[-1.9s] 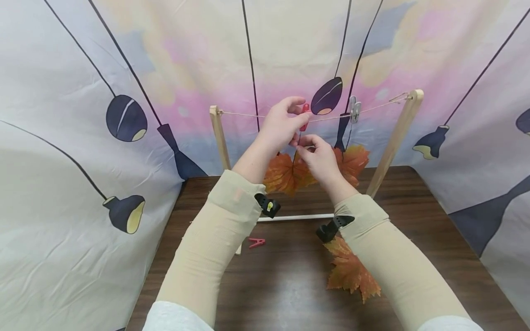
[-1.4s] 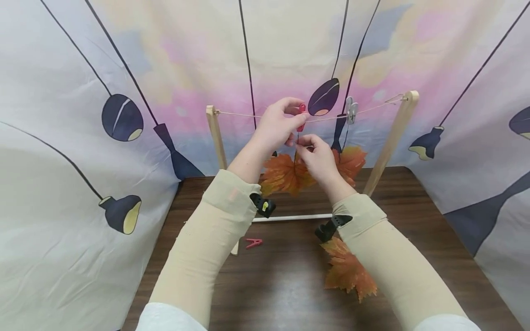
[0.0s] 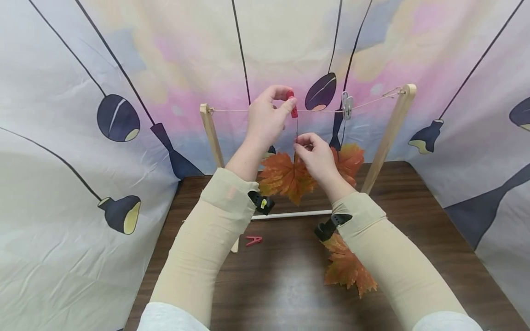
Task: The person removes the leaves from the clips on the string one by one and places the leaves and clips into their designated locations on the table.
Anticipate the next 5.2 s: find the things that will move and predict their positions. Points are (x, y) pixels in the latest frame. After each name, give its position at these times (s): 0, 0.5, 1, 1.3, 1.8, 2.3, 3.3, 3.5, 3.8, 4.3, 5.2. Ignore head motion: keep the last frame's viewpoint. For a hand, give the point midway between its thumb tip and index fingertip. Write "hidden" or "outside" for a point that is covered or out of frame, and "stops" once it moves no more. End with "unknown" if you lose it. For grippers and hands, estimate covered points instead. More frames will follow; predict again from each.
red clothespin: (292, 105) (286, 102) (280, 107) (276, 104) (272, 103) (274, 119) (266, 134) (264, 135) (264, 137) (264, 141) (257, 150)
orange maple leaf: (287, 177) (286, 177) (284, 178) (284, 179) (284, 180) (282, 184) (271, 194) (271, 195) (270, 199) (272, 205) (266, 211)
left hand: (288, 95) (280, 91) (274, 96) (268, 94) (262, 95) (266, 110) (257, 126) (256, 127) (256, 129) (256, 131) (251, 142)
right hand: (288, 142) (288, 143) (286, 145) (286, 146) (286, 147) (284, 151) (273, 164) (273, 164) (273, 167) (274, 172) (271, 177)

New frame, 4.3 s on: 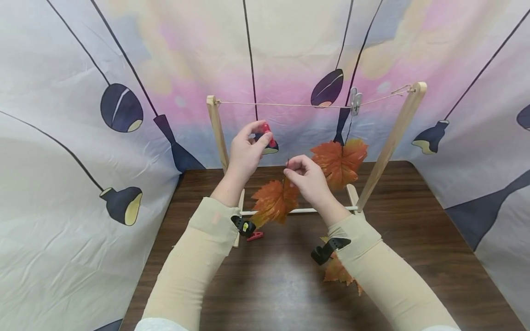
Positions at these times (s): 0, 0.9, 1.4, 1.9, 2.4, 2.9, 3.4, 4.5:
red clothespin: (270, 136) (263, 145) (265, 149) (264, 153) (267, 162) (270, 171) (270, 177) (274, 190)
orange maple leaf: (276, 200) (271, 206) (282, 202) (291, 203) (299, 205) (304, 206) (309, 205) (323, 207)
left hand: (263, 126) (257, 137) (258, 141) (256, 141) (261, 154) (263, 164) (261, 173) (263, 188)
right hand: (279, 168) (276, 173) (290, 171) (300, 171) (309, 173) (314, 174) (321, 175) (338, 178)

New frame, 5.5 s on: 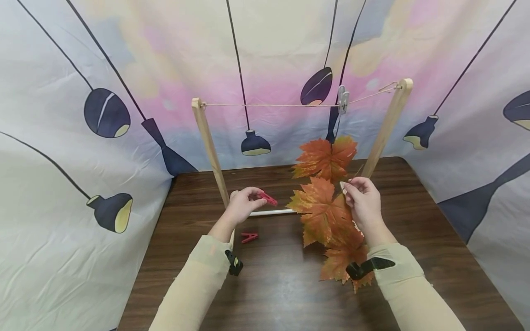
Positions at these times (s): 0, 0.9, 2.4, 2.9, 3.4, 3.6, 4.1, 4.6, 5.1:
red clothespin: (269, 200) (269, 210) (268, 230) (268, 230) (268, 233) stops
orange maple leaf: (322, 211) (327, 218) (336, 223) (338, 225) (339, 227) (339, 228) (339, 231) (341, 239) (343, 246)
left hand: (258, 198) (260, 211) (259, 229) (258, 231) (258, 235) (256, 236) stops
right hand: (342, 184) (353, 193) (363, 202) (366, 205) (366, 209) (366, 210) (367, 215) (368, 222) (366, 228)

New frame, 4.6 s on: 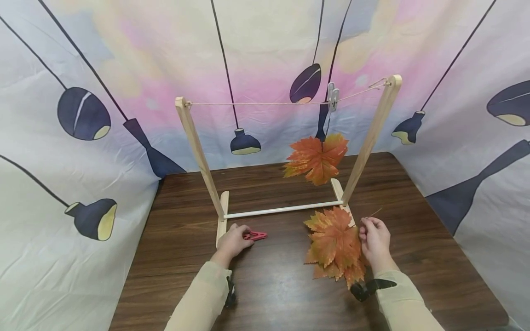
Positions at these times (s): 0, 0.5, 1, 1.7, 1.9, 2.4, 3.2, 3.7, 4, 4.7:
orange maple leaf: (333, 237) (336, 244) (336, 245) (335, 246) stops
left hand: (246, 239) (246, 239) (247, 239) (246, 235) (245, 233) (245, 230) (245, 220) (246, 208) (246, 201) (245, 190)
right hand: (359, 219) (358, 225) (359, 226) (356, 227) (354, 227) (355, 228) (358, 222) (359, 210) (360, 205) (359, 192)

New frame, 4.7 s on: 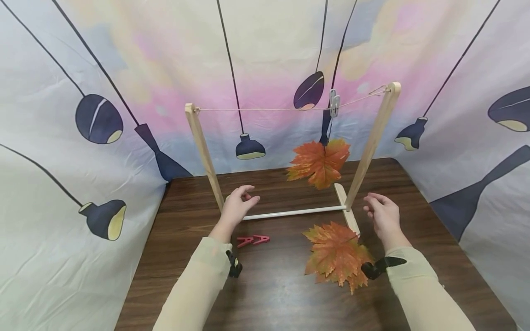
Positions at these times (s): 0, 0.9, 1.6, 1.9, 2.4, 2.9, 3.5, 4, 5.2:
left hand: (250, 192) (251, 183) (253, 175) (254, 171) (259, 163) (260, 160) (263, 152) (269, 148) (284, 136)
right hand: (361, 196) (363, 186) (365, 174) (365, 172) (364, 167) (360, 163) (355, 154) (352, 149) (333, 140)

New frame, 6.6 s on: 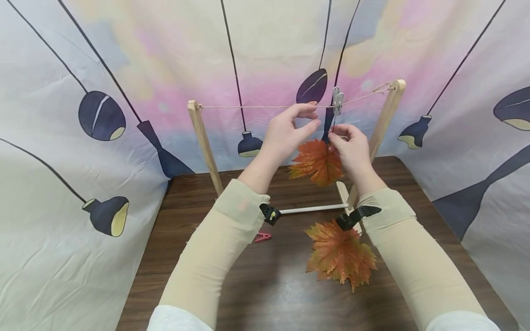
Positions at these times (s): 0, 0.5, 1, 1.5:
left hand: (313, 113) (314, 107) (321, 97) (326, 90)

